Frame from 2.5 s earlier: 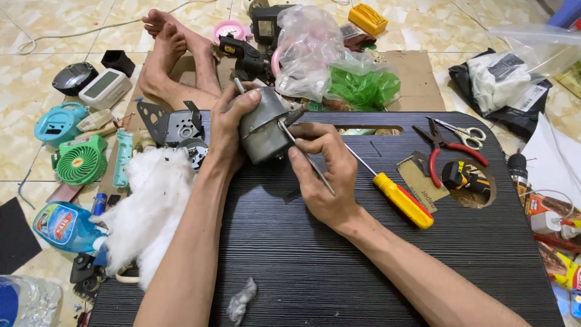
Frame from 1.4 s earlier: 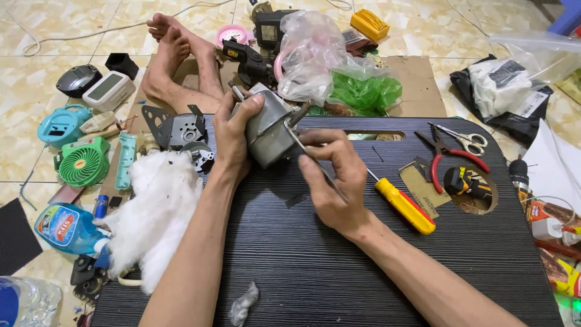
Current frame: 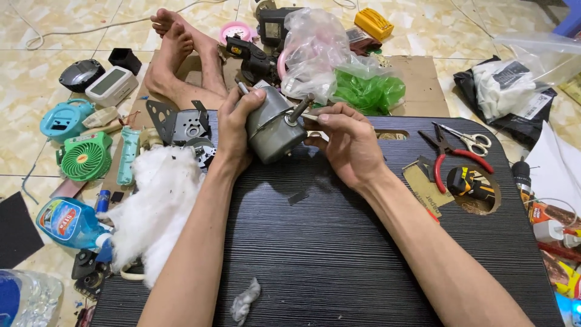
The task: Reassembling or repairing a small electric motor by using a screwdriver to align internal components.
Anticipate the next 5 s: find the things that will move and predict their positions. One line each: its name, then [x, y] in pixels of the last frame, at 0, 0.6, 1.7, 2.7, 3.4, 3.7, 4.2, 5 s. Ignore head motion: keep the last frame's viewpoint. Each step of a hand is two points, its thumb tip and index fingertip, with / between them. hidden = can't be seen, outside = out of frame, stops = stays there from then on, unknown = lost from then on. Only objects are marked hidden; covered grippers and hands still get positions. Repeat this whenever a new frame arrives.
metal tweezers: [317, 119] [339, 125] [345, 125] [329, 153] [335, 142] [335, 140] [340, 143] [338, 147]
left hand: [264, 91]/[261, 94] [265, 89]/[261, 93] [265, 90]/[261, 93] [263, 90]/[256, 95] [280, 95]/[264, 89] [281, 99]/[261, 91] [284, 101]/[264, 93] [280, 95]/[262, 92]
right hand: [322, 117]/[321, 114] [325, 118]/[327, 116] [330, 122]/[331, 121] [306, 129]/[304, 128] [316, 128]/[319, 128] [315, 121]/[321, 125] [312, 124]/[321, 135] [308, 128]/[320, 138]

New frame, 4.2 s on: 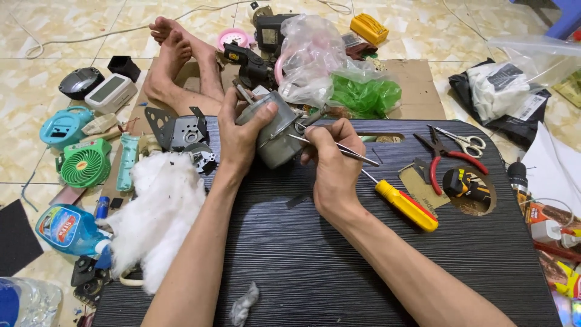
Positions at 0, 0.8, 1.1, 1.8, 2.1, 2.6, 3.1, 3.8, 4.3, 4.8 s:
left hand: [280, 106]/[261, 98] [276, 100]/[259, 97] [278, 101]/[259, 97] [276, 102]/[257, 95] [273, 102]/[255, 97] [273, 106]/[255, 100] [269, 101]/[258, 103] [271, 96]/[262, 100] stops

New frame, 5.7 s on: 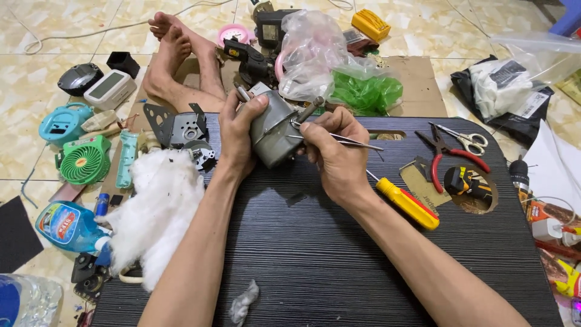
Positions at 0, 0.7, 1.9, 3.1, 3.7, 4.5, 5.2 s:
metal tweezers: [338, 139] [338, 136] [333, 164] [320, 153] [329, 164] [330, 154] [321, 160]
right hand: [301, 122]/[319, 134] [303, 121]/[322, 131] [319, 142]/[314, 131] [307, 135]/[311, 146] [318, 144]/[320, 150] [306, 143]/[313, 129] [287, 160]/[307, 142]

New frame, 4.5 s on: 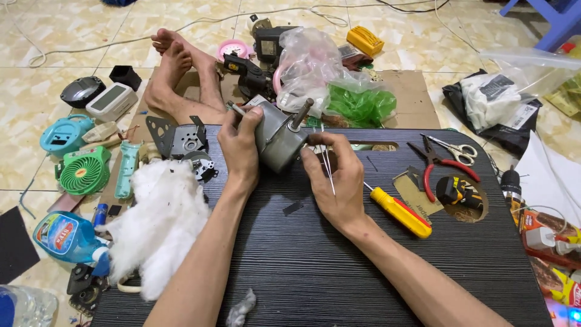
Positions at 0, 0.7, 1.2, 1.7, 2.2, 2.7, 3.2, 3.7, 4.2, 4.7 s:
metal tweezers: [326, 162] [318, 167] [313, 166] [315, 165] [312, 172] stops
left hand: [265, 109]/[260, 108] [264, 104]/[266, 109] [268, 110]/[273, 105] [258, 106]/[267, 114] [267, 112]/[283, 111] [271, 114]/[283, 115] [268, 115]/[279, 112] [270, 115]/[279, 115] [266, 113]/[274, 120] [267, 110]/[278, 109]
right hand: [303, 151]/[309, 138] [285, 167]/[304, 150] [280, 172]/[298, 147] [278, 173]/[302, 147] [276, 177]/[300, 154] [278, 175]/[300, 154] [280, 172]/[303, 142] [278, 173]/[303, 144] [275, 174]/[305, 147] [276, 178]/[305, 152]

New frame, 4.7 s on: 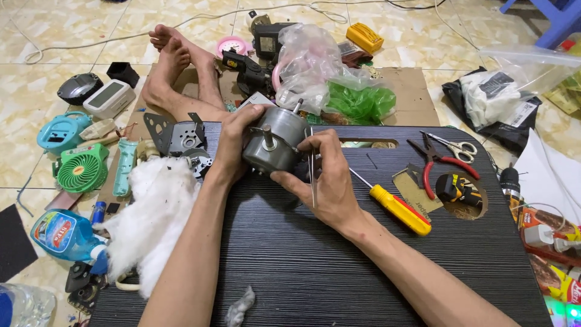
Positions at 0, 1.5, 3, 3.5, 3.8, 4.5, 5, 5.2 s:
metal tweezers: [312, 167] [308, 177] [336, 167] [339, 157] [335, 155] [332, 152] [336, 142] [334, 142]
left hand: [264, 105]/[275, 105] [259, 109]/[273, 101] [236, 103]/[268, 100] [234, 104]/[265, 103] [233, 104]/[263, 103] [234, 101]/[263, 101] [240, 101]/[271, 101] [256, 107]/[276, 104]
right hand: [273, 175]/[302, 148] [279, 167]/[285, 147] [305, 155]/[303, 152] [307, 148]/[314, 145] [309, 150]/[318, 142] [302, 148]/[310, 144] [308, 136]/[314, 132] [305, 133]/[311, 129]

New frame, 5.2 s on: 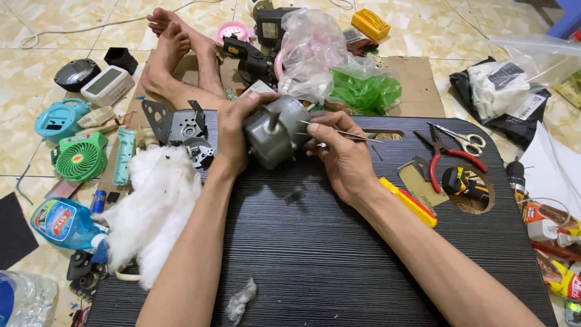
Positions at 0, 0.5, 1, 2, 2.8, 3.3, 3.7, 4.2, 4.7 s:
metal tweezers: [340, 134] [338, 149] [331, 157] [341, 150] [336, 151] [345, 144] [342, 147] [345, 144] [340, 148]
left hand: [259, 97]/[280, 94] [254, 83]/[265, 99] [264, 90]/[277, 90] [263, 91]/[272, 88] [261, 96]/[275, 90] [261, 96]/[273, 94] stops
right hand: [310, 125]/[316, 121] [302, 142]/[307, 138] [297, 151]/[302, 145] [306, 143]/[312, 142] [298, 147]/[312, 147] [313, 132]/[325, 138] [308, 136]/[324, 140] [314, 135]/[328, 139] [306, 140]/[321, 144]

